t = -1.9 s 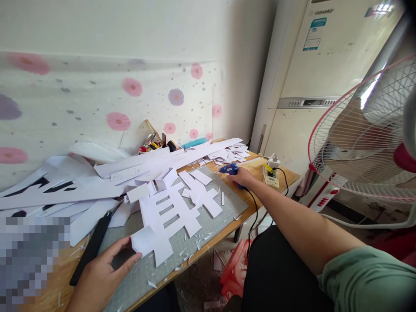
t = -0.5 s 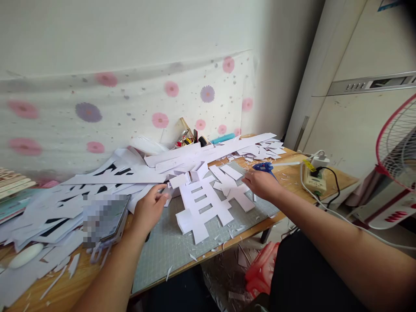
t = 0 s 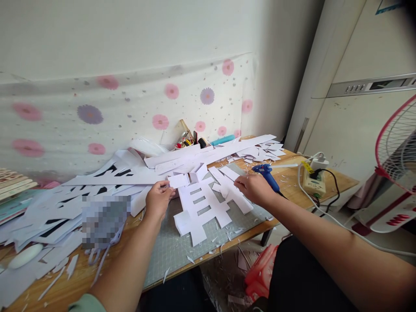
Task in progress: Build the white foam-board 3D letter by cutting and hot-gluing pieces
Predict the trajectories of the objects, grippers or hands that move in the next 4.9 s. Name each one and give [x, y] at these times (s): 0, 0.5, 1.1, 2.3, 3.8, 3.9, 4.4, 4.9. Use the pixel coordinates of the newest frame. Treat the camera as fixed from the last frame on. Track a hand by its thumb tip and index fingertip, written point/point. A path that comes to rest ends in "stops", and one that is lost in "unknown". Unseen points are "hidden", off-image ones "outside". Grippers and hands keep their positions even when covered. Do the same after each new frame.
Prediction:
black utility knife: [149, 214] [149, 214] [149, 214] [174, 239] [228, 243] [228, 248] [240, 222] [240, 227]
small white foam-board piece: [178, 181] [205, 227] [189, 260] [142, 286] [206, 260] [206, 264] [218, 274] [219, 252]
left hand: [174, 186]/[170, 183] [190, 240]/[190, 229] [193, 286]/[206, 240] [161, 282]/[169, 256] [230, 271]/[214, 244] [232, 273]/[216, 246] [244, 291]/[225, 256] [232, 265]/[223, 236]
right hand: [237, 184]/[236, 184] [208, 229]/[213, 225] [199, 265]/[198, 266] [207, 250]/[198, 233] [236, 238]/[232, 234] [237, 240]/[233, 236] [240, 227]/[241, 226] [231, 253]/[233, 246]

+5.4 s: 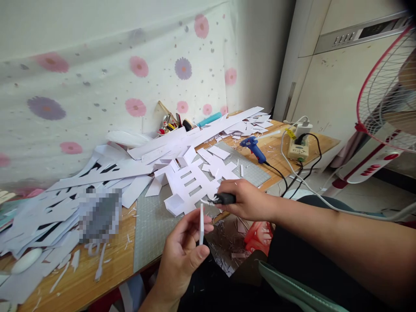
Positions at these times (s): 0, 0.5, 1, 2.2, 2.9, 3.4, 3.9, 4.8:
black utility knife: [225, 198] [223, 210] [226, 210] [226, 201] [229, 202] [232, 214] [232, 216] [235, 220]
small white foam-board piece: [202, 225] [201, 232] [207, 240] [202, 226] [202, 224] [195, 227] [191, 229] [192, 232]
left hand: [205, 241]/[199, 212] [207, 250]/[194, 213] [214, 260]/[202, 220] [207, 241]/[196, 207] [216, 239]/[200, 210] [209, 231]/[189, 212] [206, 233]/[184, 213] [206, 238]/[185, 216]
right hand: [219, 208]/[222, 207] [227, 211]/[225, 210] [230, 210]/[229, 209] [208, 212]/[216, 217] [222, 215]/[224, 214] [231, 207]/[235, 207] [228, 207]/[235, 206] [231, 212]/[235, 212]

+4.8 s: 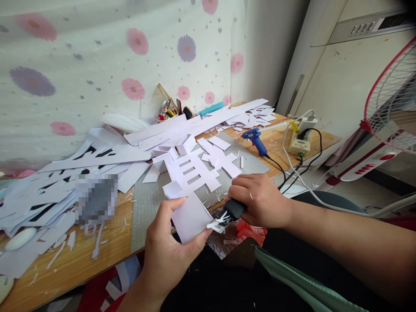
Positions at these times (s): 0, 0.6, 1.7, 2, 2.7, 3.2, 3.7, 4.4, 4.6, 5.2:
black utility knife: [234, 209] [233, 210] [235, 214] [235, 214] [236, 203] [235, 214] [234, 213] [234, 208] [234, 207] [239, 199]
small white foam-board piece: [191, 218] [191, 220] [192, 223] [192, 223] [200, 232] [195, 228] [196, 232] [208, 243] [211, 244] [218, 242]
left hand: [205, 224]/[185, 203] [202, 227]/[181, 205] [206, 228]/[184, 206] [208, 229]/[185, 209] [211, 238]/[190, 213] [209, 235]/[190, 212] [209, 238]/[190, 212] [218, 252]/[202, 221] [221, 258]/[206, 225] [227, 256]/[225, 234]
right hand: [231, 201]/[235, 201] [229, 199]/[234, 201] [228, 203]/[234, 205] [229, 203]/[234, 206] [229, 196]/[235, 200] [229, 205]/[234, 206] [229, 204]/[234, 206] [229, 200]/[235, 203] [233, 202]/[234, 202] [246, 201]/[245, 196]

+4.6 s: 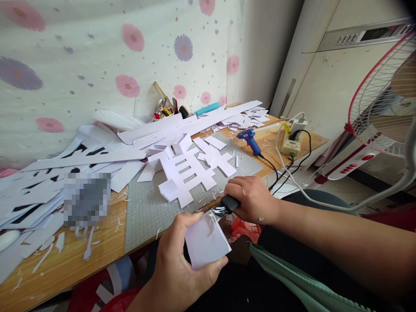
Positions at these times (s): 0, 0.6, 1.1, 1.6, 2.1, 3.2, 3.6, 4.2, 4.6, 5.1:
black utility knife: [229, 204] [234, 197] [221, 165] [230, 166] [230, 166] [230, 166] [230, 166] [223, 164] [219, 162] [227, 168]
small white foam-board piece: [207, 240] [214, 239] [194, 214] [191, 222] [176, 190] stops
left hand: [216, 252]/[202, 222] [223, 252]/[220, 231] [184, 203]/[211, 206] [189, 217]/[201, 234] [157, 201]/[156, 192] [165, 197]/[168, 188] [168, 193]/[170, 192] stops
right hand: [228, 199]/[229, 200] [240, 199]/[240, 194] [224, 170]/[224, 165] [194, 226]/[192, 220] [187, 188]/[187, 190] [185, 191]/[184, 192] [184, 190]/[183, 187] [232, 167]/[223, 158] [222, 156]/[211, 145] [213, 179]/[213, 167]

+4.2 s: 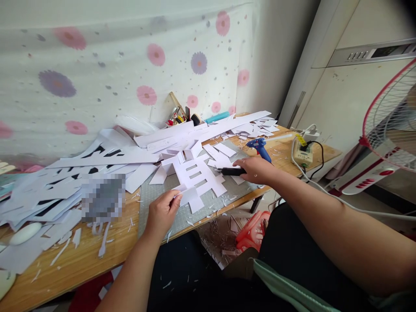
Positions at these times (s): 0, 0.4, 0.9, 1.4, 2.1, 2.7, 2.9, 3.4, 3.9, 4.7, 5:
black utility knife: [235, 171] [236, 167] [247, 174] [207, 190] [200, 193] [199, 193] [212, 180] [221, 177] [271, 158] [256, 162] [254, 162]
small white foam-board piece: [188, 196] [188, 196] [189, 195] [188, 195] [186, 197] [185, 197] [188, 196] [188, 200] [212, 180] [212, 166] [208, 165]
left hand: [180, 195]/[181, 195] [180, 195]/[182, 196] [180, 195]/[182, 195] [180, 195]/[183, 195] [181, 196]/[184, 196] [180, 195]/[184, 195] [179, 196]/[183, 195] [180, 193]/[178, 202] [205, 179]/[203, 187] [208, 178]/[208, 184] [206, 179]/[205, 187]
right hand: [243, 175]/[234, 165] [238, 163]/[227, 152] [231, 184]/[230, 172] [198, 201]/[198, 196] [192, 202]/[190, 198] [189, 202]/[188, 197] [196, 185]/[194, 176] [223, 174]/[213, 171] [256, 160]/[257, 161] [254, 153]/[251, 164] [253, 152]/[251, 163]

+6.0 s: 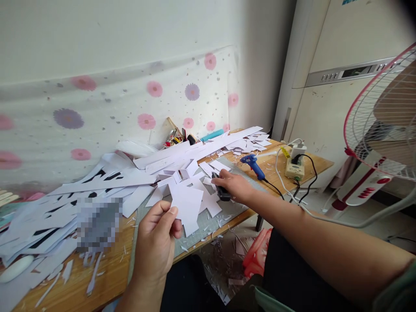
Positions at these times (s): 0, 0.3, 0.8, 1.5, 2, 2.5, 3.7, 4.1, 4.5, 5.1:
black utility knife: [227, 192] [220, 197] [220, 201] [220, 201] [220, 201] [220, 201] [221, 191] [217, 205] [230, 204] [233, 215]
small white foam-board piece: [187, 204] [190, 216] [202, 221] [177, 216] [176, 216] [176, 218] [182, 217] [192, 218] [208, 222] [210, 224]
left hand: [178, 207]/[176, 216] [179, 215]/[176, 227] [194, 213]/[197, 218] [173, 209]/[172, 211] [175, 213]/[175, 215] [175, 214]/[175, 216] [173, 212]/[171, 215] [184, 215]/[180, 220] [196, 219]/[207, 215] [216, 240]/[200, 233]

